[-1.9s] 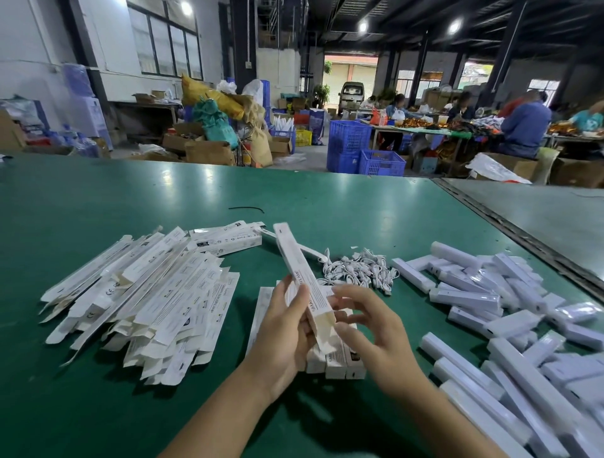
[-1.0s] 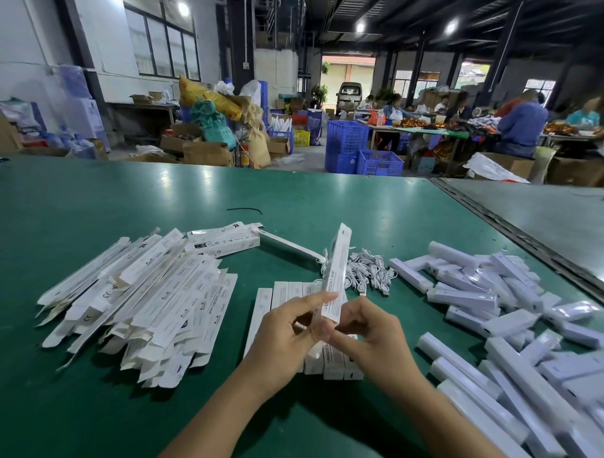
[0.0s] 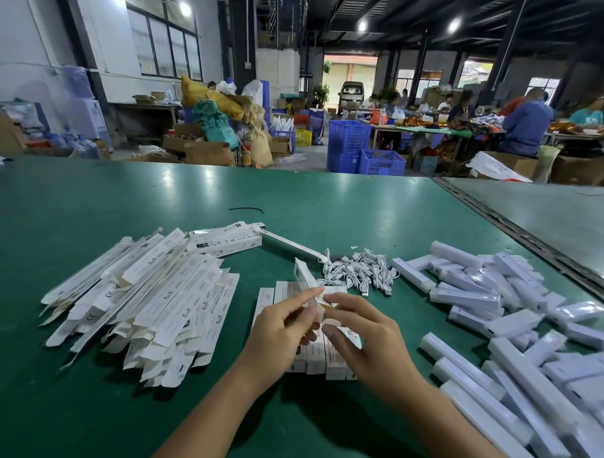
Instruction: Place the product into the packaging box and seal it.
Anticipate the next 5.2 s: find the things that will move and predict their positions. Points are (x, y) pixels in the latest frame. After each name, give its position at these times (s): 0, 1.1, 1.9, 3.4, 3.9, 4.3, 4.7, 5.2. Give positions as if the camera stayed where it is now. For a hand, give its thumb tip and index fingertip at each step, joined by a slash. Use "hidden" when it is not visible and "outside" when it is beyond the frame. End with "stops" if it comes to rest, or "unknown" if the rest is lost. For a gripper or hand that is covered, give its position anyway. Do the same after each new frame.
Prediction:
long white printed packaging box: (310, 285) (316, 282) (325, 287) (259, 285) (257, 284) (258, 284) (258, 283) (264, 284)
white plastic-wrapped bar product: (461, 365) (461, 365) (461, 365) (482, 379) (426, 295) (375, 275) (357, 287) (357, 290)
left hand: (314, 306)/(328, 287) (320, 307)/(331, 288) (327, 311)/(340, 297) (258, 274)/(262, 282) (249, 272)/(254, 284) (252, 273)/(261, 285) (252, 272)/(267, 278) (260, 275)/(270, 281)
right hand: (326, 323)/(317, 312) (332, 320)/(328, 310) (330, 315)/(338, 310) (422, 334)/(407, 306) (418, 295)/(413, 263) (410, 274)/(407, 266) (387, 284)/(385, 281) (387, 286)/(387, 284)

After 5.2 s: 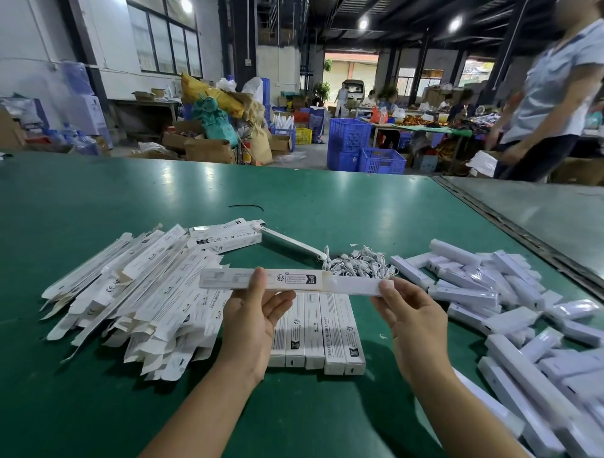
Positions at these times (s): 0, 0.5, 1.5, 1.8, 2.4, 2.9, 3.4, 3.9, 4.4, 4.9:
long white printed packaging box: (264, 280) (272, 283) (281, 287) (287, 290) (267, 282) stops
small coiled white cable: hidden hidden hidden hidden hidden hidden (372, 284) (343, 333) (374, 311) (367, 329)
left hand: (260, 270)/(270, 276) (272, 274)/(278, 283) (282, 278)/(292, 289) (291, 282)/(299, 286) (281, 277)/(285, 285) stops
right hand: (386, 282)/(386, 280) (394, 281)/(395, 284) (364, 292)/(368, 290) (352, 288)/(342, 275) (365, 284)/(361, 282) (372, 281)/(370, 288) (360, 290)/(364, 285) (347, 344)/(330, 321) (378, 316)/(376, 312) (367, 347)/(369, 343)

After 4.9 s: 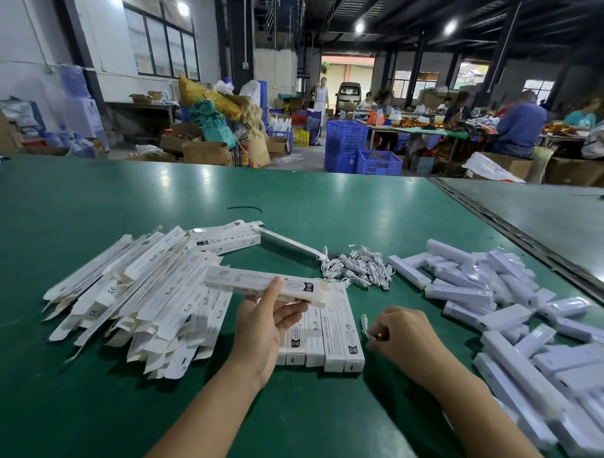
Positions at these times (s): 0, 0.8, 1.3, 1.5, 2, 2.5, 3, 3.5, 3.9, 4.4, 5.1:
long white printed packaging box: (266, 284) (269, 285) (269, 284) (276, 284) (287, 287) (287, 285) (281, 284) (298, 276) (307, 290) (310, 290) (326, 298)
small coiled white cable: (366, 328) (375, 332) (361, 302) (348, 303) hidden hidden hidden hidden hidden hidden hidden
left hand: (279, 279)/(287, 284) (282, 280)/(289, 284) (283, 279)/(289, 284) (289, 279)/(298, 284) (309, 290)/(310, 286) (309, 288)/(312, 286) (301, 285)/(305, 286) (311, 291)/(283, 249) (342, 324)/(329, 285) (321, 304)/(323, 285) (335, 312)/(337, 291)
right hand: (366, 345)/(368, 341) (366, 349)/(369, 326) (363, 308)/(360, 295) (350, 308)/(347, 295) (349, 307)/(356, 306) (346, 307)/(346, 305) (367, 288)/(345, 278) (337, 315)/(340, 316) (340, 312)/(349, 314) (329, 343)/(331, 302) (342, 319)/(348, 299)

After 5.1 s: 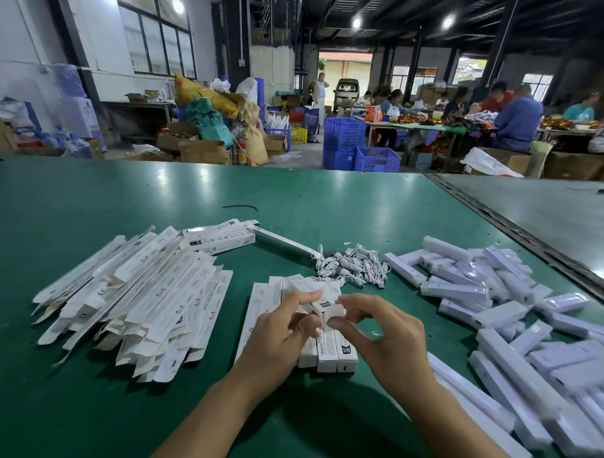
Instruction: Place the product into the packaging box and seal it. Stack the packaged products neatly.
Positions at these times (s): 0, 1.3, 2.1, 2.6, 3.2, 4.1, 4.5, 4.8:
long white printed packaging box: (316, 297) (309, 290) (321, 315) (316, 322) (314, 312) (314, 283) (330, 287) (328, 287)
bunch of sealed white boxes: (311, 348) (311, 348) (295, 324) (299, 326) (303, 327) (306, 312) (327, 317) (323, 317)
pile of white bar products: (505, 328) (505, 328) (505, 328) (505, 328) (505, 328) (505, 328) (505, 328) (509, 340)
left hand: (324, 312)/(328, 290) (333, 319)/(331, 302) (273, 298)/(248, 287) (299, 303)/(290, 307) (313, 309)/(321, 309) (271, 277)/(311, 276) (275, 282)/(309, 276) (273, 280)/(305, 271)
right hand: (332, 319)/(339, 299) (327, 323)/(326, 316) (322, 322)/(340, 292) (318, 333)/(337, 292) (312, 324)/(340, 278) (337, 280)/(320, 269) (491, 293)/(494, 285) (556, 310)/(596, 328)

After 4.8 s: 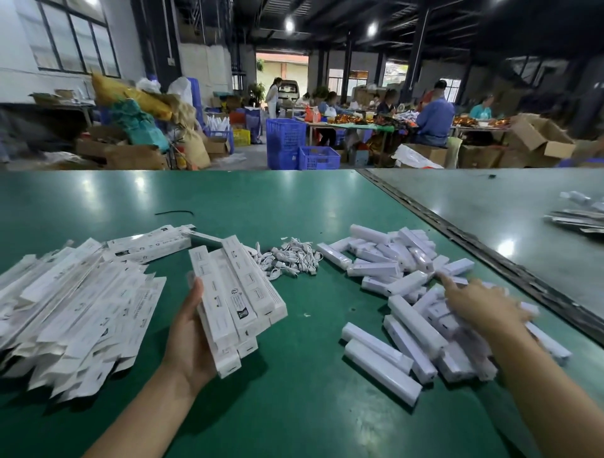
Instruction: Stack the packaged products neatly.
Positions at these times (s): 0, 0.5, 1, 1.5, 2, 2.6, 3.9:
long white printed packaging box: (254, 278) (260, 282) (253, 278) (250, 274) (237, 232) (323, 275) hidden
bunch of sealed white boxes: (233, 300) (239, 303) (233, 300) (229, 296) (219, 258) (317, 296) (412, 316)
pile of white bar products: (418, 304) (399, 308) (362, 309) (345, 310) (278, 319) (262, 315) (260, 312)
left hand: (198, 278)/(232, 266) (209, 280)/(243, 272) (203, 276)/(235, 270) (195, 273)/(231, 263) (184, 233)/(224, 224) (315, 258)/(329, 277) (308, 293)/(302, 298)
right hand: (444, 273)/(474, 283) (434, 273)/(451, 275) (370, 252)/(378, 282) (370, 278)/(378, 277) (309, 265)/(321, 268) (316, 290)/(322, 279) (352, 315)/(357, 291)

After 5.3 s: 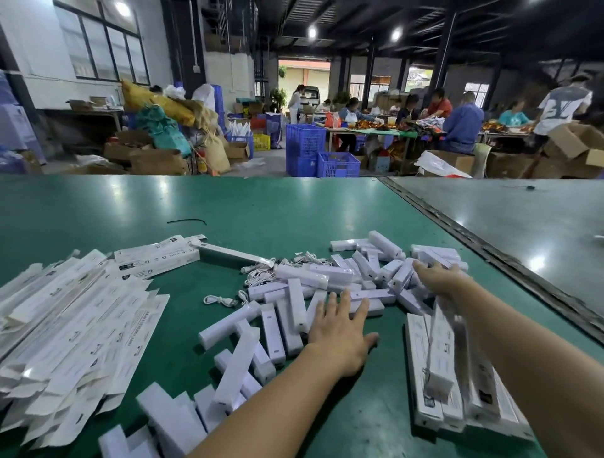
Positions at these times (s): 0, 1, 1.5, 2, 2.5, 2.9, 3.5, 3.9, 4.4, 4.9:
pile of white bar products: (288, 316) (261, 303) (264, 300) (269, 297) (264, 298) (274, 313) (263, 327) (256, 327) (253, 333) (253, 333)
heap of coiled white cables: (278, 269) (278, 269) (278, 269) (278, 269) (278, 269) (278, 269) (278, 269) (226, 261) (231, 270) (239, 290)
left hand: (374, 329)/(363, 293) (310, 307)/(278, 291) (305, 291)/(293, 265) (303, 292)/(288, 268) (300, 304)/(288, 283) (290, 285)/(276, 270) (213, 305)/(218, 278) (284, 303)/(262, 309) (227, 268)/(211, 249) (230, 277)/(231, 267)
right hand: (414, 263)/(432, 262) (355, 238)/(368, 238) (364, 244)/(373, 241) (386, 238)/(401, 240) (326, 241)/(338, 233) (311, 255)/(314, 251) (268, 266)/(280, 273) (244, 249)/(259, 234) (236, 265)/(260, 258) (241, 263)/(240, 267)

